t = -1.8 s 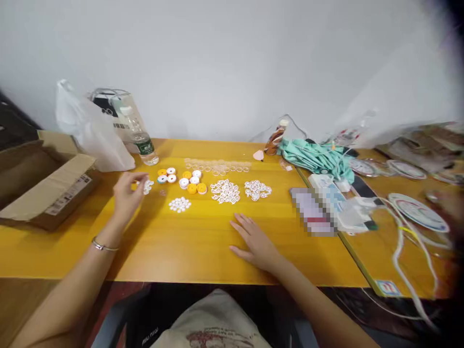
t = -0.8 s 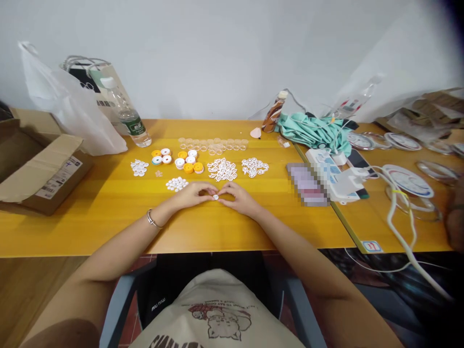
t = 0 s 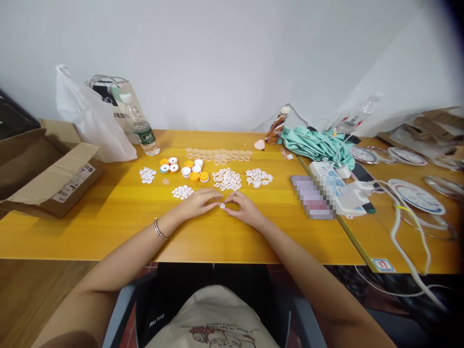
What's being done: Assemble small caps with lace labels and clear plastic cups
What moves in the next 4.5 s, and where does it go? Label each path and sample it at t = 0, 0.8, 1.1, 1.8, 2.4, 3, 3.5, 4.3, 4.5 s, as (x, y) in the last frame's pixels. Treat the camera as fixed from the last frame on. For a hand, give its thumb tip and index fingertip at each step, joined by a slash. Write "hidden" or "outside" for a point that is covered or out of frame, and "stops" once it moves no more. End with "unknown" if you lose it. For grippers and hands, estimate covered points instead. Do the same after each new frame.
white round cap: (165, 168) (164, 168) (164, 165) (222, 203) stops
left hand: (219, 204)/(224, 199) (169, 170)/(164, 169) (167, 167)/(162, 164) (223, 209)/(225, 200) (222, 209)/(224, 200) (213, 194)/(214, 185) (163, 181)/(162, 182) (167, 182)/(167, 183) (168, 181)/(167, 182)

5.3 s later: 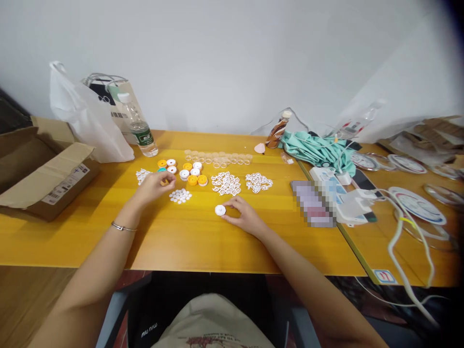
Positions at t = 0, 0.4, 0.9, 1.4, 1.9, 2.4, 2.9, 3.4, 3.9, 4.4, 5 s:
tiny clear plastic piece: (175, 180) (218, 205) hidden hidden hidden hidden hidden hidden hidden hidden hidden
left hand: (175, 184)/(175, 183) (216, 208)/(218, 208) (219, 207)/(220, 207) (218, 210)/(221, 211) (209, 212)/(219, 210) (210, 214)/(221, 211) stops

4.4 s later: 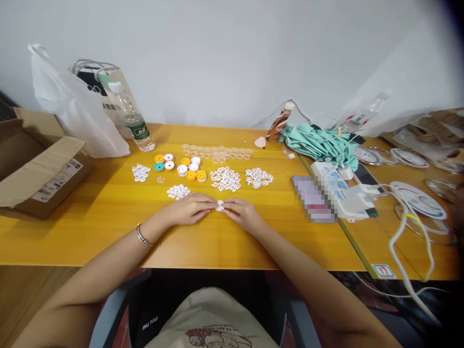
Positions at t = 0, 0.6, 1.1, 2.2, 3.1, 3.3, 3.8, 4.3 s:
left hand: (209, 211)/(221, 207) (210, 212)/(221, 208) (210, 213)/(220, 208) (214, 218)/(221, 208) (214, 218)/(222, 209) (204, 200)/(211, 197) (182, 186)/(185, 188) (189, 185)/(190, 185)

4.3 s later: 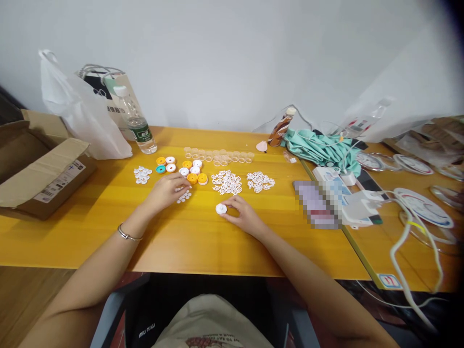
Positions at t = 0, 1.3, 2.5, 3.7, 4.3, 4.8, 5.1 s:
small white plastic insert: (190, 186) (218, 207) hidden hidden hidden hidden hidden
small white plastic insert: hidden hidden hidden (186, 192) (220, 206) hidden hidden
left hand: (189, 188)/(191, 188) (214, 210)/(216, 210) (188, 190)/(194, 192) (185, 193)/(185, 195) (216, 212)/(218, 210) (219, 216)/(221, 203) (221, 217)/(223, 205)

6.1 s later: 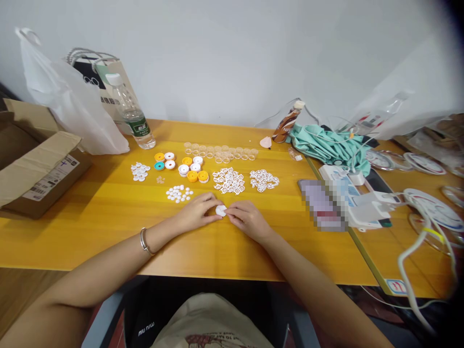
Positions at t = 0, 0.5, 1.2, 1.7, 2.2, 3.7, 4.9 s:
white round cap: (221, 210) (221, 210) (220, 210) (223, 210) (223, 208) (228, 202) (228, 205)
orange round cap: (203, 176) (203, 176) (203, 176) (203, 176) (203, 176) (215, 195) (218, 203)
left hand: (222, 217)/(225, 207) (222, 217)/(225, 207) (222, 216)/(226, 206) (222, 209)/(224, 210) (221, 207)/(223, 207) (210, 196)/(218, 183) (215, 209)/(220, 196)
right hand: (229, 214)/(223, 215) (229, 213)/(224, 215) (234, 206)/(229, 206) (227, 213)/(228, 198) (222, 216)/(222, 203) (229, 211)/(228, 194) (227, 215)/(226, 199)

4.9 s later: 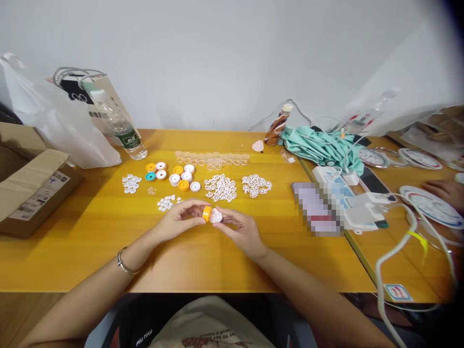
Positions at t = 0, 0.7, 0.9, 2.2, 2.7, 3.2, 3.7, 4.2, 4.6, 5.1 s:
white round cap: (216, 216) (216, 215) (216, 215) (217, 218) (217, 219) (210, 223) hidden hidden hidden hidden
left hand: (204, 220)/(208, 206) (204, 218)/(208, 206) (204, 217)/(209, 206) (209, 227)/(213, 212) (210, 228)/(214, 212) (211, 227)/(217, 215) (209, 225)/(216, 215) (210, 228)/(215, 215) (196, 213)/(201, 211) (196, 215)/(203, 213)
right hand: (215, 226)/(214, 209) (215, 226)/(214, 208) (216, 226)/(214, 207) (215, 228)/(214, 209) (215, 228)/(215, 216) (213, 223)/(213, 216) (212, 223)/(208, 220) (213, 222)/(212, 215) (246, 191)/(247, 189) (247, 191)/(245, 192)

